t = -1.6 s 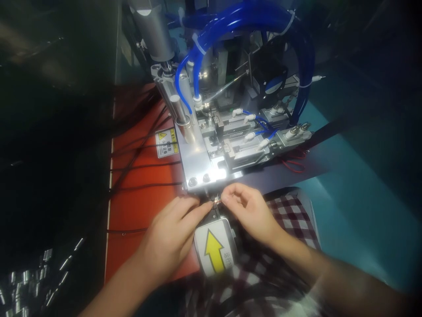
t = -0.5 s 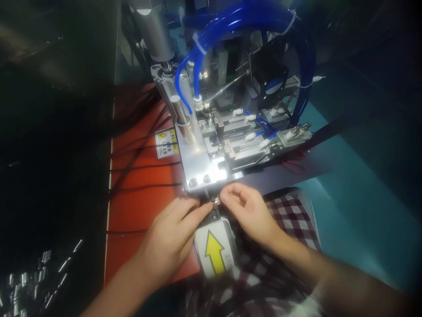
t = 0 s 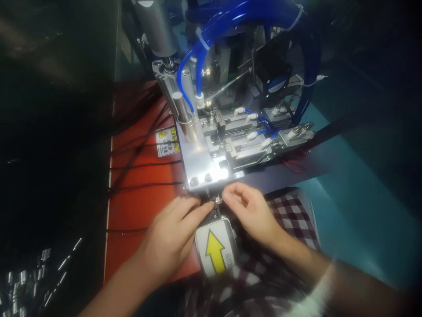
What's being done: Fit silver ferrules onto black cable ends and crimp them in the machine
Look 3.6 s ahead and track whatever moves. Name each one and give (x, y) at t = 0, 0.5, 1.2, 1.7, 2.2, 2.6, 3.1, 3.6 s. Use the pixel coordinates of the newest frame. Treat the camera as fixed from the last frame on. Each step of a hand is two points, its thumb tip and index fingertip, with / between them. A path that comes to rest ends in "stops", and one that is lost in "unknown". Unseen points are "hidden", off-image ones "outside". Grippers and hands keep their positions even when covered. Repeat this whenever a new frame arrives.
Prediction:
black cable with silver tip: (129, 231) (129, 230) (128, 230) (128, 230) (129, 231) (128, 231) (124, 228) (120, 232)
left hand: (196, 215)/(211, 206) (195, 216)/(210, 206) (196, 216)/(212, 206) (194, 216)/(211, 206) (195, 215)/(214, 205) (188, 217)/(204, 209) (179, 219)/(199, 211) (176, 221)/(195, 212)

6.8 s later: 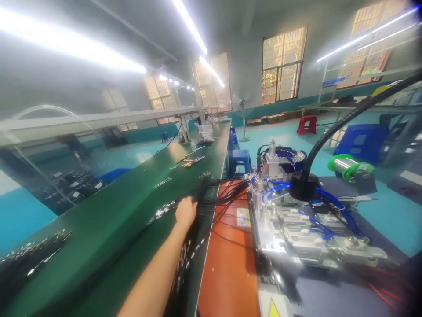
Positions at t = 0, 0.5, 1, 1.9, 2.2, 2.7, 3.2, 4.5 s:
black cable with silver tip: hidden hidden (217, 284) (233, 302) (235, 309) (231, 308) (230, 304) (228, 302)

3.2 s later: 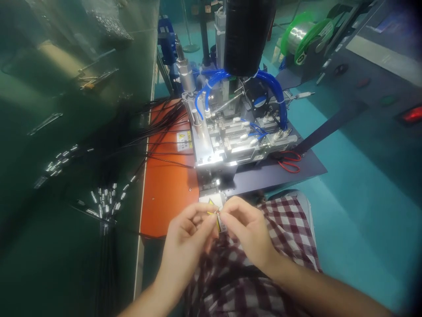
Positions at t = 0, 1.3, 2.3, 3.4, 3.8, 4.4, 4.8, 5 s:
left hand: (218, 215)/(217, 214) (219, 213)/(216, 221) (223, 221)/(220, 228) (219, 220)/(214, 217) (223, 229)/(220, 232) (216, 220)/(213, 226) stops
right hand: (222, 214)/(227, 226) (225, 210)/(226, 220) (221, 212)/(224, 222) (220, 221)/(222, 223) (226, 222)/(220, 232) (221, 219)/(221, 224) (219, 212)/(221, 220) (218, 216)/(220, 221)

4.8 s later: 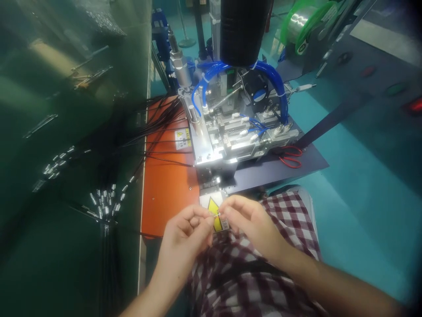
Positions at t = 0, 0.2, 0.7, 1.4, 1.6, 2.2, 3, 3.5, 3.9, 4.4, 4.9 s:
black cable with silver tip: (149, 235) (148, 236) (148, 232) (153, 198) (155, 190) (157, 188) (158, 188) (158, 183) (159, 182) stops
left hand: (214, 215)/(213, 222) (216, 217)/(213, 225) (211, 208)/(210, 216) (216, 182)/(213, 192) (217, 181)/(214, 188) (218, 180)/(215, 186) (218, 180)/(216, 188) (209, 182)/(212, 181) (203, 185)/(211, 181) stops
right hand: (220, 211)/(222, 219) (219, 215)/(221, 220) (220, 204)/(222, 214) (216, 180)/(217, 185) (214, 177)/(218, 183) (216, 177)/(220, 184) (216, 179)/(221, 184) (220, 173)/(225, 182) stops

